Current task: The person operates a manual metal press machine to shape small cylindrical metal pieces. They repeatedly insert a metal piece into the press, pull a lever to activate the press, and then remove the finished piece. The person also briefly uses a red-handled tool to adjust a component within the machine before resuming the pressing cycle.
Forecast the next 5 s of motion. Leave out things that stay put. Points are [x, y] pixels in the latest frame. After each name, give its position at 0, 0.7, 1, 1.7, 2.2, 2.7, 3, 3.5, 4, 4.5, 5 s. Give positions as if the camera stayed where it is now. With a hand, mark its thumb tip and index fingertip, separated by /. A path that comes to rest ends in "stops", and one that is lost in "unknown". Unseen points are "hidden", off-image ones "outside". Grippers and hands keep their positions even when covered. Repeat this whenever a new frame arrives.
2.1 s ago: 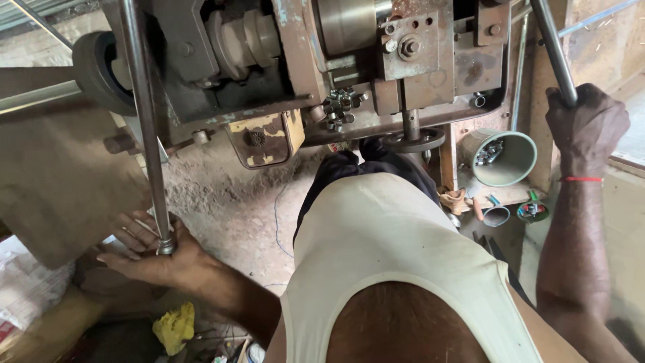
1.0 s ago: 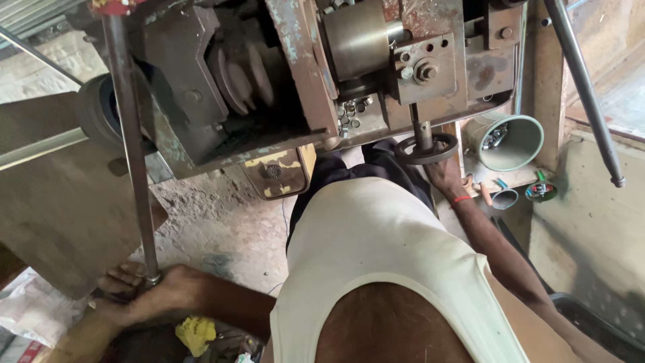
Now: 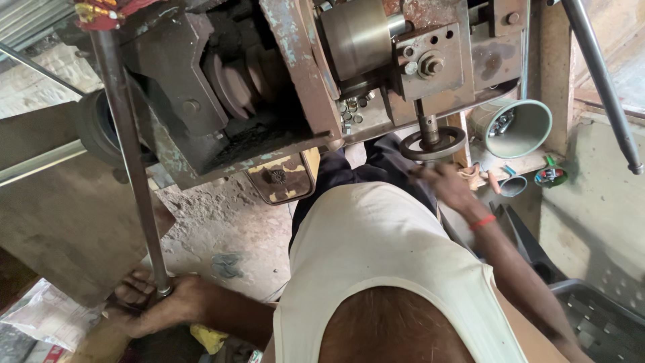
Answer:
left hand: [108, 315]/[121, 296] [111, 314]/[114, 292] [105, 314]/[114, 296] [107, 319]/[116, 301] [109, 318]/[114, 300] [126, 312]/[125, 294] [113, 326]/[104, 304] [112, 319]/[116, 298] [115, 314]/[130, 298] [112, 312]/[125, 295] [129, 312]/[131, 294]
right hand: [424, 172]/[418, 177] [456, 143]/[437, 152] [479, 136]/[451, 158] [491, 126]/[464, 154] [422, 140]/[423, 144] [433, 150]/[435, 142] [405, 166]/[406, 161] [432, 154]/[428, 170] [487, 127]/[463, 154] [418, 147]/[417, 142] [442, 155]/[437, 145]

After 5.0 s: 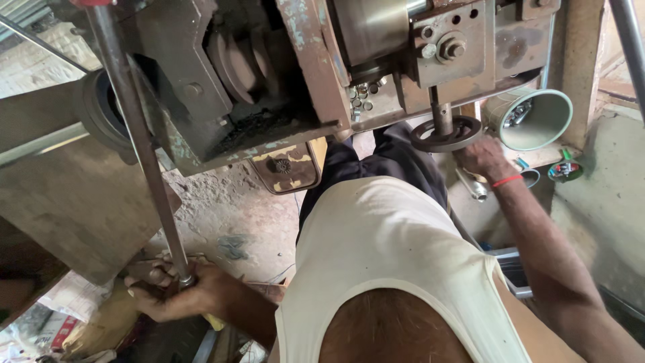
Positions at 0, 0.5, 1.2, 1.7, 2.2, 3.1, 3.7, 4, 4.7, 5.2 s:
left hand: [133, 296]/[135, 277] [124, 300]/[120, 291] [118, 299]/[130, 283] [121, 296]/[132, 278] [133, 301]/[137, 283] [137, 289]/[117, 287] [118, 304]/[140, 287] [130, 293]/[134, 284] [167, 270]/[129, 296] [155, 260]/[121, 293]
right hand: [454, 144]/[449, 134] [454, 138]/[452, 136] [504, 118]/[473, 140] [410, 146]/[414, 145] [431, 142]/[429, 133] [478, 134]/[458, 154] [501, 116]/[472, 141] [420, 145]/[423, 140] [444, 145]/[440, 132] [420, 148]/[428, 146]

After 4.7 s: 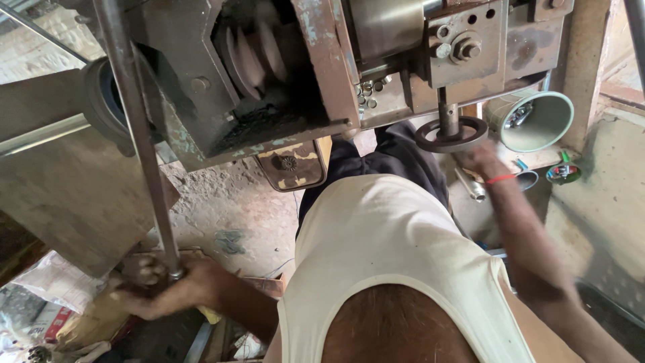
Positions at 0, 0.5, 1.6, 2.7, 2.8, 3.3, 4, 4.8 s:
left hand: [163, 267]/[122, 293] [150, 256]/[114, 289] [120, 299]/[111, 278] [116, 296]/[112, 277] [117, 293]/[116, 283] [132, 281]/[121, 289] [118, 295]/[112, 275] [171, 268]/[111, 289]
right hand: [442, 147]/[438, 135] [419, 150]/[427, 148] [450, 146]/[445, 169] [462, 155]/[451, 151] [439, 144]/[438, 136] [504, 123]/[469, 132] [409, 146]/[418, 138] [414, 158]/[420, 144]

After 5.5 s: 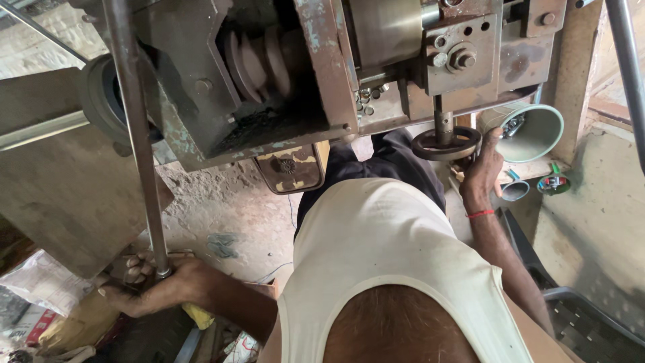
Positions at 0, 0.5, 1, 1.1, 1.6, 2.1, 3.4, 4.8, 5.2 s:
left hand: [121, 301]/[102, 284] [122, 293]/[104, 281] [117, 304]/[108, 288] [109, 303]/[115, 274] [147, 293]/[105, 293] [117, 303]/[98, 283] [111, 298]/[105, 278] [104, 297]/[116, 278] [104, 300]/[126, 285]
right hand: [501, 132]/[465, 137] [508, 123]/[475, 144] [462, 146]/[454, 146] [467, 159]/[458, 161] [428, 154]/[418, 144] [422, 163]/[421, 163] [462, 156]/[457, 152] [504, 129]/[464, 136] [502, 128]/[465, 144]

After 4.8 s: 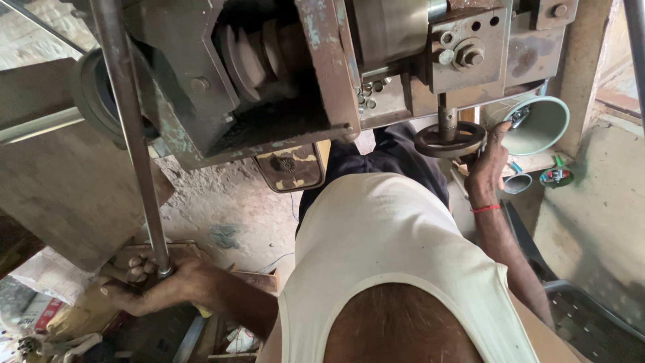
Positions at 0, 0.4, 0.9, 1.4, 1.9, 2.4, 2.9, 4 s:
left hand: [104, 294]/[116, 274] [104, 297]/[126, 281] [149, 290]/[96, 298] [132, 295]/[140, 277] [156, 284]/[106, 293] [114, 298]/[115, 277] [113, 295]/[115, 272] [170, 260]/[111, 283]
right hand: [511, 124]/[469, 131] [509, 124]/[470, 139] [438, 143]/[435, 135] [454, 148]/[448, 137] [460, 144]/[455, 135] [509, 127]/[472, 129] [494, 135]/[467, 154] [442, 165]/[433, 161]

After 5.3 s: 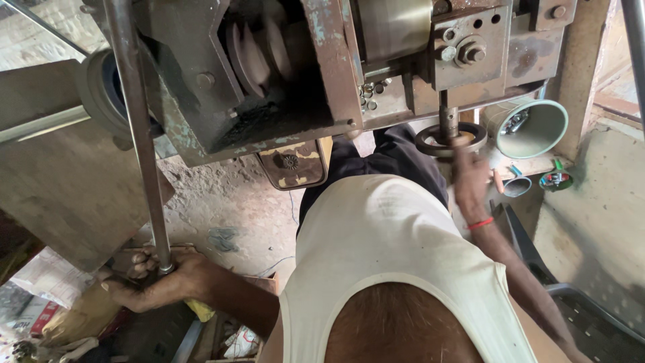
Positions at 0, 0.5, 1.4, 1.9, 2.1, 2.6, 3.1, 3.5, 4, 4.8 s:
left hand: [115, 288]/[105, 268] [117, 303]/[87, 287] [157, 265]/[115, 288] [152, 289]/[108, 305] [152, 274]/[113, 284] [172, 259]/[113, 285] [150, 274]/[115, 290] [148, 262]/[110, 289] [149, 267]/[113, 289] [159, 262]/[115, 286]
right hand: [461, 141]/[449, 160] [433, 168]/[430, 159] [432, 160]/[428, 158] [511, 122]/[476, 136] [511, 120]/[478, 141] [450, 139]/[446, 138] [450, 148]/[442, 138] [464, 146]/[456, 143] [501, 134]/[468, 136] [412, 148]/[416, 142]

